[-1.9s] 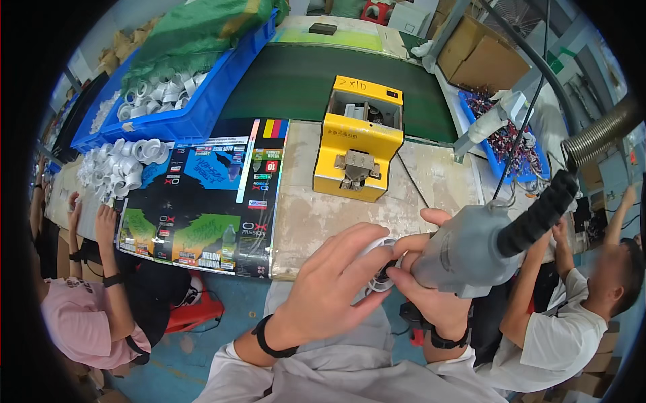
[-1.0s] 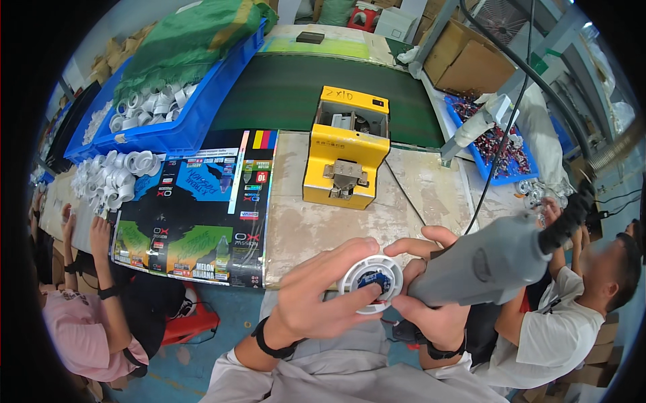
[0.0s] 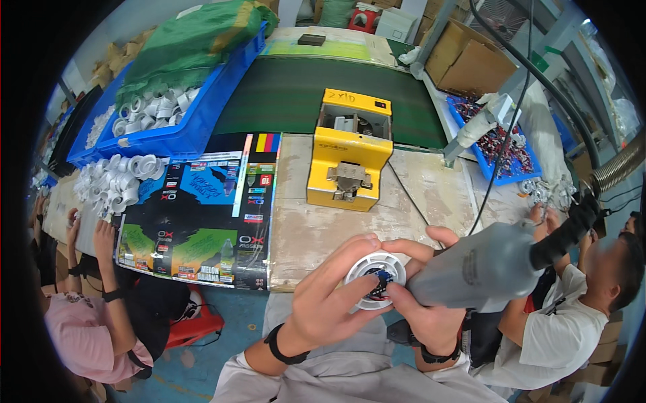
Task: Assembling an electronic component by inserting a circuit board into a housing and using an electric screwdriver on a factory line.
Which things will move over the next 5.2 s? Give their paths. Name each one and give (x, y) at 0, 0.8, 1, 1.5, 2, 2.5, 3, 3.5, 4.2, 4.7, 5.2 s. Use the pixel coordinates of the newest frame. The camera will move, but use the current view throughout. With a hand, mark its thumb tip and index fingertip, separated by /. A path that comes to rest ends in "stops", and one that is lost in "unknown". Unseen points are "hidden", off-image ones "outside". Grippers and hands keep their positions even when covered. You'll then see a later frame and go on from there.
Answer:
grey electric screwdriver: (470, 270) (493, 177) (493, 177) (493, 177) (493, 177) (493, 177) (423, 152) (390, 143) (287, 170) (288, 173) (310, 191)
white round housing with circuit board: (376, 281) (324, 277) (329, 281) (332, 292) (332, 295) (333, 275) (298, 254) (290, 239) (293, 244) (295, 245) (302, 263)
left hand: (392, 299)/(377, 278) (352, 299)/(326, 260) (354, 303)/(337, 266) (352, 315)/(348, 282) (353, 322)/(338, 297) (342, 308)/(332, 286) (317, 291)/(305, 268) (312, 280)/(300, 258) (328, 287)/(310, 265) (328, 287)/(312, 266) (329, 303)/(319, 277)
right hand: (382, 288)/(419, 231) (351, 293)/(343, 266) (352, 298)/(358, 276) (351, 298)/(358, 276) (352, 311)/(351, 288) (495, 241)/(558, 241) (412, 170)/(404, 128) (410, 171)/(378, 136) (446, 245)/(379, 172) (448, 255)/(378, 174) (445, 252)/(379, 204)

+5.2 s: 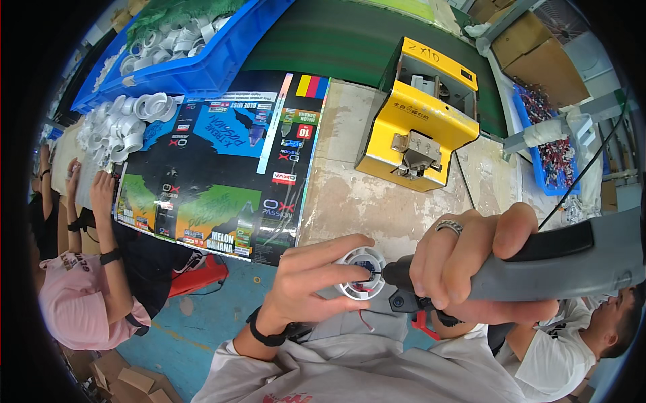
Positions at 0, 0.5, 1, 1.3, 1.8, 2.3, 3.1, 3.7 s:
grey electric screwdriver: (520, 265) (543, 296) (508, 243) (488, 242) (494, 237) (572, 288) stops
white round housing with circuit board: (361, 273) (224, 182) (131, 166) hidden hidden hidden hidden hidden
left hand: (368, 303)/(362, 273) (231, 192)/(217, 164) (325, 234)/(318, 200) (328, 232)/(321, 214) (327, 241)/(329, 237) (264, 383)/(265, 389) unknown
right hand: (556, 319)/(504, 233) (538, 331)/(526, 244) (479, 271)/(489, 204) (460, 255)/(481, 216) (448, 240)/(460, 216) unknown

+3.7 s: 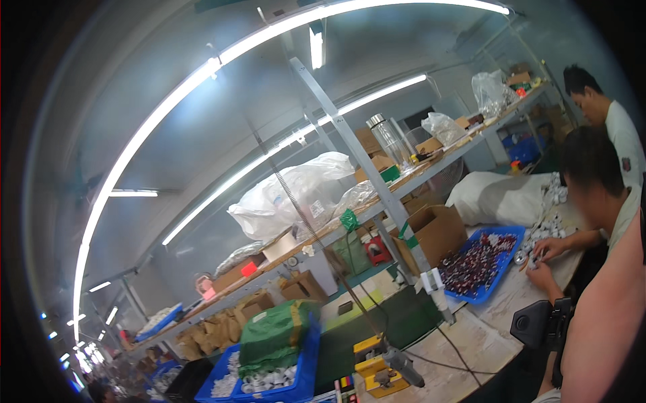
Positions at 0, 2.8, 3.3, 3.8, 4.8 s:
grey electric screwdriver: (404, 367) (404, 367) (411, 349) (477, 346) (359, 358)
white round housing with circuit board: hidden hidden hidden (460, 341) outside
right hand: (467, 253)/(508, 227) (493, 266)/(494, 265) (422, 354)/(433, 328) (480, 363)/(494, 334) (373, 360)/(381, 342)

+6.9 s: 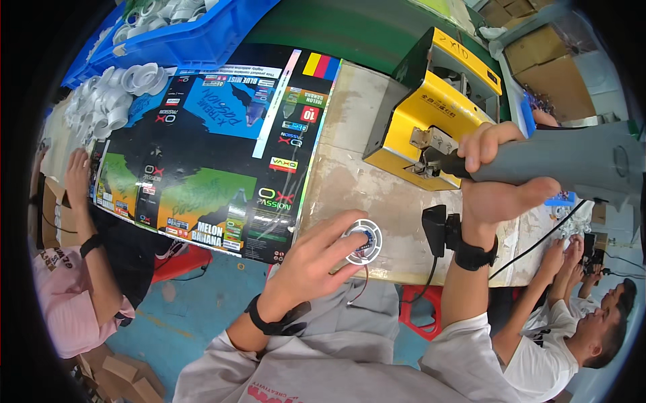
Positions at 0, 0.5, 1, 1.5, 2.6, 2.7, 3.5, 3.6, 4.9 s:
grey electric screwdriver: (540, 164) (544, 196) (513, 301) (498, 301) (557, 275) (559, 288) (563, 335) (570, 333) (563, 298)
white round housing with circuit board: (359, 242) (360, 241) (365, 266) (366, 271) (159, 148) (143, 143) hidden hidden hidden
white round housing with circuit board: hidden hidden hidden hidden hidden hidden (522, 222) (515, 219) (392, 297)
left hand: (356, 263)/(359, 239) (359, 263)/(362, 239) (368, 286)/(362, 268) (368, 287)/(362, 275) (166, 181)/(148, 158) (219, 201)/(214, 189) (491, 240)/(508, 217) (505, 230)/(515, 201) (376, 302)/(400, 261)
right hand: (570, 205)/(529, 103) (577, 255)/(543, 133) (554, 359)/(576, 211) (533, 367)/(554, 222) (541, 305)/(536, 231) (534, 313)/(530, 240) (536, 351)/(541, 295) (542, 347)/(546, 292) (389, 312)/(388, 296)

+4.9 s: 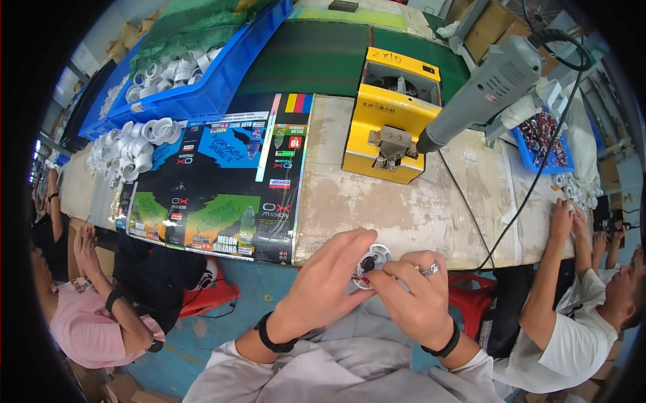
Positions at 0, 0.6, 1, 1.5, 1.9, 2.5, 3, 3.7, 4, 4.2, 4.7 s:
white round housing with circuit board: (370, 266) (365, 277) (369, 281) (368, 282) (369, 290) (340, 249) (355, 273) (358, 279) (356, 277) (357, 276) (363, 284)
left hand: (370, 285)/(374, 235) (378, 299)/(376, 250) (377, 299)/(380, 255) (378, 302)/(377, 255) (377, 328)/(380, 264) (354, 270)/(338, 231) (368, 303)/(355, 247) (372, 306)/(363, 252) (371, 306)/(360, 250) (373, 302)/(365, 251) (379, 305)/(373, 256)
right hand: (382, 291)/(373, 272) (381, 277)/(381, 265) (379, 278)/(379, 267) (382, 281)/(382, 270) (378, 291)/(373, 282) (365, 306)/(359, 308) (373, 296)/(373, 280) (386, 299)/(382, 277) (391, 297)/(385, 274) (378, 309)/(370, 286) (371, 301)/(372, 287)

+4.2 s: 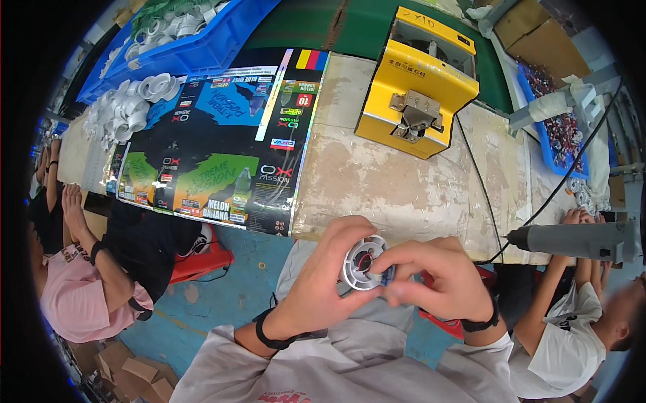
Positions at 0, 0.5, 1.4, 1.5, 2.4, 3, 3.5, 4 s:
white round housing with circuit board: (365, 263) (372, 273) (380, 262) (390, 267) (383, 283) (392, 291) (386, 286) (387, 277)
left hand: (377, 290)/(376, 231) (383, 294)/(385, 238) (379, 286)/(383, 252) (377, 288)/(385, 255) (375, 290)/(397, 253) (395, 322)/(391, 276) (394, 309)/(392, 261) (392, 302)/(395, 263)
right hand: (384, 302)/(379, 275) (377, 291)/(380, 275) (387, 287)/(388, 273) (392, 297)/(394, 285) (405, 316)/(397, 304) (392, 311)/(397, 275) (392, 307)/(395, 275) (395, 295)/(399, 265)

